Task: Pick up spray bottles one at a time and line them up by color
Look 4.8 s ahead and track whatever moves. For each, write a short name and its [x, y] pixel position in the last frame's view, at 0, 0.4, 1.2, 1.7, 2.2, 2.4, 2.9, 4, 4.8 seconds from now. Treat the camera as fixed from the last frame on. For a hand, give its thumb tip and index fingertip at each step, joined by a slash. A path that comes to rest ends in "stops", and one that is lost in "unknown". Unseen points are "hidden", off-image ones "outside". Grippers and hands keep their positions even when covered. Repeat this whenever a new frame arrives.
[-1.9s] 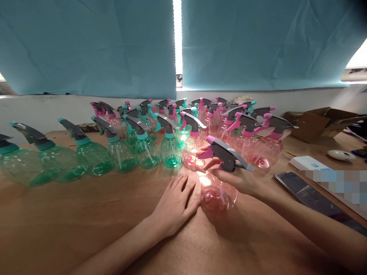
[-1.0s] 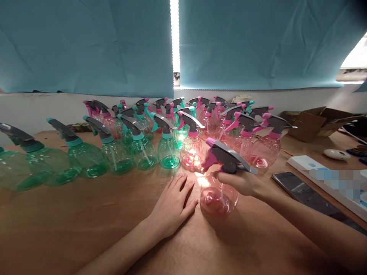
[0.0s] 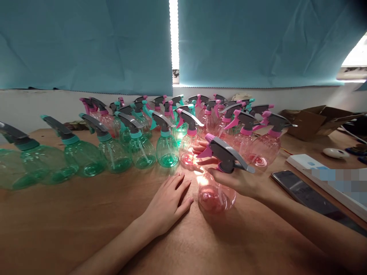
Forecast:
right hand: [209, 171]/[196, 141] [205, 172]/[198, 146] [204, 170]/[195, 147] [208, 168]/[193, 151] [211, 169]/[204, 166] [213, 171]/[208, 170] [207, 168]/[193, 145] [208, 168]/[197, 140] [211, 168]/[197, 150]

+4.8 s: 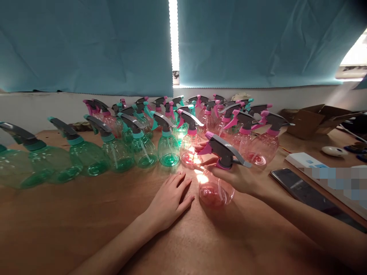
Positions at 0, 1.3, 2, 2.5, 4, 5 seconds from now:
pink spray bottle: [218, 179] [223, 158] [215, 143] [215, 134] stops
pink spray bottle: [243, 138] [243, 138] [243, 138] [243, 138] [229, 179] [190, 190]
left hand: [193, 197]/[193, 181] [192, 195]/[191, 181] [191, 195]/[191, 181] [192, 195]/[192, 181] [223, 207]/[206, 168] [195, 218]/[192, 180]
right hand: [211, 166]/[197, 149] [216, 159]/[225, 144] [209, 142]/[220, 137] [221, 144]/[229, 134] [217, 187]/[225, 168] [186, 183]/[168, 163]

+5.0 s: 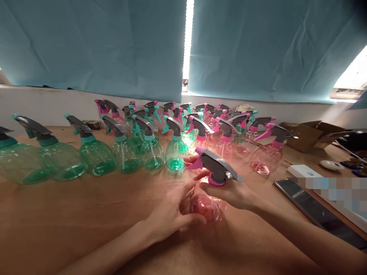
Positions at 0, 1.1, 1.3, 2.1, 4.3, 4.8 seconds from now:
pink spray bottle: [210, 192] [218, 190] [217, 186] [216, 183] hidden [216, 181]
left hand: [207, 222]/[202, 184] [197, 215]/[196, 190] [196, 215]/[197, 187] [195, 214]/[197, 186] [196, 215]/[195, 189] [196, 214]/[194, 188]
right hand: [200, 185]/[184, 165] [210, 184]/[209, 181] [211, 178]/[217, 171] [207, 176]/[197, 167] unknown

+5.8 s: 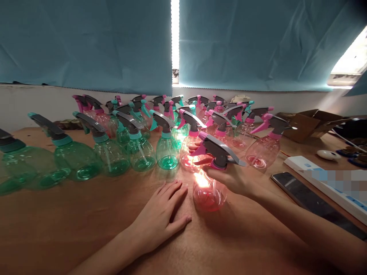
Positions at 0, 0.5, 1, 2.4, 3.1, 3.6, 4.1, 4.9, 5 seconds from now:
right hand: [208, 170]/[203, 164] [208, 169]/[205, 157] [207, 167]/[208, 164] unknown

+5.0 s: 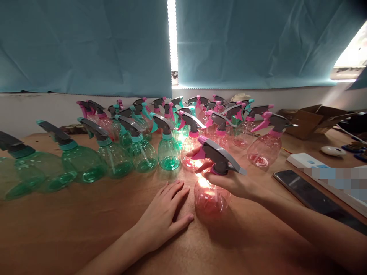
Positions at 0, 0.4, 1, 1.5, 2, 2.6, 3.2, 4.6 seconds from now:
pink spray bottle: [214, 186] [217, 188] [228, 205] [278, 173] [264, 145] [253, 140] [257, 138] [261, 136]
left hand: [192, 217]/[191, 190] [192, 217]/[190, 190] [192, 213]/[191, 190] [212, 210]/[212, 197] [224, 198]/[223, 185] [227, 197]/[226, 184] [231, 196]/[231, 185] [231, 197]/[230, 186]
right hand: [207, 177]/[188, 158] [209, 179]/[195, 171] [206, 184]/[203, 147] [245, 162]/[252, 157] [240, 139]/[250, 139] [236, 135]/[247, 139] [240, 143]/[250, 141] [308, 200]/[328, 184]

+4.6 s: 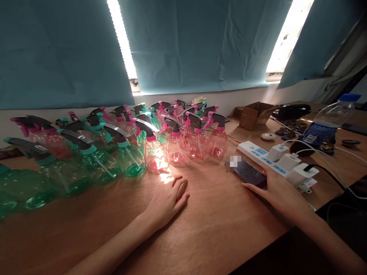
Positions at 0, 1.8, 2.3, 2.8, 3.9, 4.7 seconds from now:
pink spray bottle: [218, 138] [227, 141] [186, 175] [184, 177] [199, 186] [189, 178]
left hand: [187, 193]/[189, 183] [188, 194]/[189, 183] [193, 198]/[177, 164] [194, 199]/[180, 168] [192, 215]/[188, 182] [173, 198]/[176, 187]
right hand: [246, 181]/[259, 165] [217, 152]/[225, 137] [181, 193]/[186, 165] [221, 193]/[218, 185] [190, 174]/[178, 160] [180, 169]/[170, 157]

